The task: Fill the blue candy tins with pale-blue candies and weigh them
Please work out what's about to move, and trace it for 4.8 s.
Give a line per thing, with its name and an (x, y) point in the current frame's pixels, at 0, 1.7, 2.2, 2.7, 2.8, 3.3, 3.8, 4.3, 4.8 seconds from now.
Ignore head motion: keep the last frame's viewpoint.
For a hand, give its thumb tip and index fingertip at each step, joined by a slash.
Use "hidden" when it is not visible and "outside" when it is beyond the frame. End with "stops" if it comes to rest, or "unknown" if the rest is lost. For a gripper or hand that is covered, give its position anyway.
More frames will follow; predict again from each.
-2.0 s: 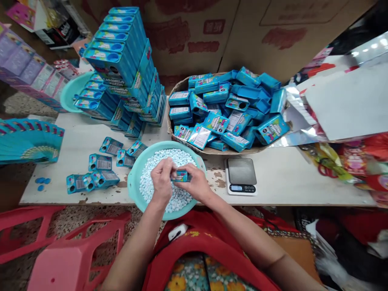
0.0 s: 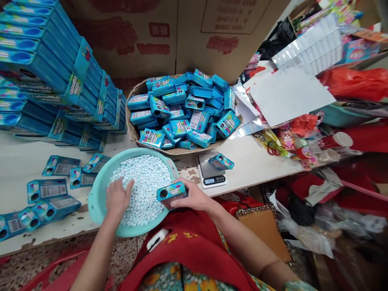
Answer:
blue candy tin: (172, 193) hidden hidden hidden (134, 190) (152, 176) (157, 175) (142, 186) (146, 182)

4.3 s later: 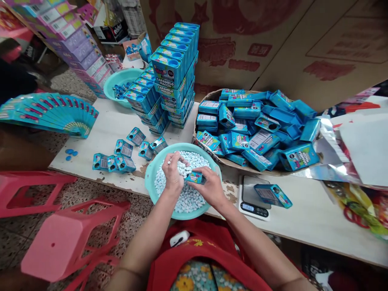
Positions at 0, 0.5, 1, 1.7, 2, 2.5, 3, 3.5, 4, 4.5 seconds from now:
blue candy tin: (273, 195) (273, 195) (273, 195) (273, 195) (273, 195) (273, 195) (233, 177) (216, 175) (253, 183) (278, 192)
blue candy tin: (193, 177) (197, 175) (202, 176) (218, 185) (246, 207) (241, 201) stops
left hand: (178, 152)/(179, 159) (184, 149)/(184, 156) (197, 150)/(193, 154) (197, 156)/(192, 158) (194, 171)/(193, 168) (196, 171)/(192, 169) (205, 156)/(217, 161) (200, 162)/(204, 163) (207, 168)/(204, 162) (209, 164)/(203, 161)
right hand: (189, 181)/(192, 172) (193, 180)/(197, 171) (201, 181)/(203, 171) (221, 193)/(226, 180) (250, 213)/(255, 202) (267, 203)/(291, 202) (240, 187)/(245, 176) (217, 180)/(221, 171) (259, 189)/(265, 180) (289, 204)/(297, 195)

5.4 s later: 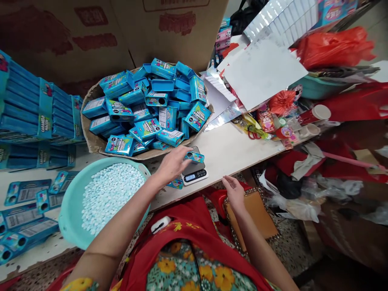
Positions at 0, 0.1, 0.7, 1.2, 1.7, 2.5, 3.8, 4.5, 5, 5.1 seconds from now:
blue candy tin: (195, 157) (195, 157) (180, 173) (132, 192) (92, 212) (49, 229) stops
blue candy tin: (176, 184) (176, 184) (176, 184) (176, 184) (176, 184) (172, 179) (188, 162) stops
blue candy tin: (198, 116) (198, 116) (198, 116) (198, 116) (198, 116) (198, 116) (202, 103) (110, 207) (106, 207) (107, 205)
left hand: (191, 161)/(194, 151) (195, 162)/(200, 152) (130, 177)/(131, 172) (92, 206)/(96, 204) (73, 231)/(72, 214) (115, 201)/(111, 194) (101, 193)/(100, 191) (50, 207)/(64, 208) (52, 202)/(64, 205) (54, 201)/(64, 204)
right hand: (224, 179)/(225, 177) (221, 182)/(222, 179) (168, 183)/(175, 168) (121, 206)/(126, 190) (113, 216)/(113, 192) (168, 184)/(172, 173) (197, 114)/(201, 99) (103, 217)/(101, 205) (99, 218)/(97, 204) (100, 217)/(98, 204)

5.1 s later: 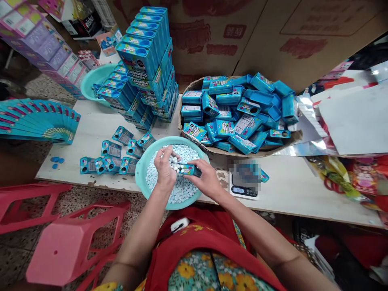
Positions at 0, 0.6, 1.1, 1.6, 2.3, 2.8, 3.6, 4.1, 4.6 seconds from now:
blue candy tin: (187, 170) (188, 167) (190, 164) (206, 166) (190, 171) (191, 170) (192, 167) (228, 182) (230, 182)
left hand: (172, 147)/(171, 153) (176, 144)/(176, 149) (177, 143)/(178, 148) (186, 151)/(183, 150) (174, 152)/(175, 155) (172, 146)/(175, 154) (179, 144)/(180, 154) (190, 142)/(188, 150) (182, 150)/(181, 153)
right hand: (185, 175)/(186, 165) (186, 172)/(188, 161) (187, 170)/(190, 159) (204, 175)/(209, 164) (189, 177)/(191, 167) (186, 176)/(190, 166) (190, 173)/(193, 163) (230, 190)/(237, 179) (229, 189)/(237, 183)

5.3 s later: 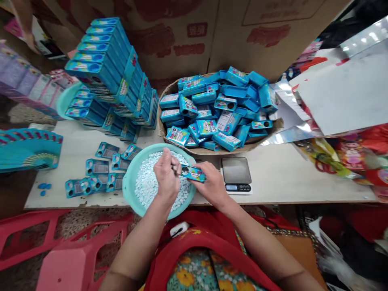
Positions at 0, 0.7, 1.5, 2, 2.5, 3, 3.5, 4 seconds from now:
blue candy tin: (193, 173) (179, 175) (222, 178) (243, 167) (243, 167) (243, 167) (247, 162) (181, 179)
left hand: (166, 148)/(172, 164) (164, 177)/(167, 160) (189, 184)/(187, 164) (186, 164)/(183, 160) (204, 159)/(201, 157) (177, 176)/(174, 174) (169, 177)/(166, 176) (167, 181)/(172, 173)
right hand: (189, 178)/(192, 169) (176, 181)/(177, 172) (215, 185)/(221, 174) (256, 182)/(265, 175) (267, 201)/(268, 199) (263, 198)/(263, 196) (240, 166)/(248, 160) (177, 185)/(178, 175)

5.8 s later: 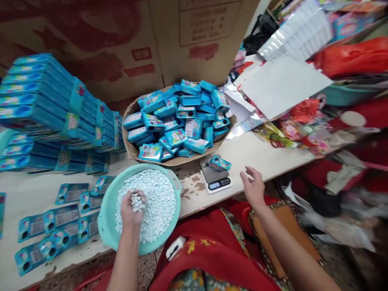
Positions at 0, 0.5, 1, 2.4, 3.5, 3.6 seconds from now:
blue candy tin: (219, 163) (219, 163) (222, 165) outside (34, 202) (34, 202)
right hand: (243, 174)/(246, 168) (245, 174)/(243, 171) (223, 170)/(229, 160) (174, 189)/(174, 178) (149, 120)/(148, 105) (149, 119)/(148, 105)

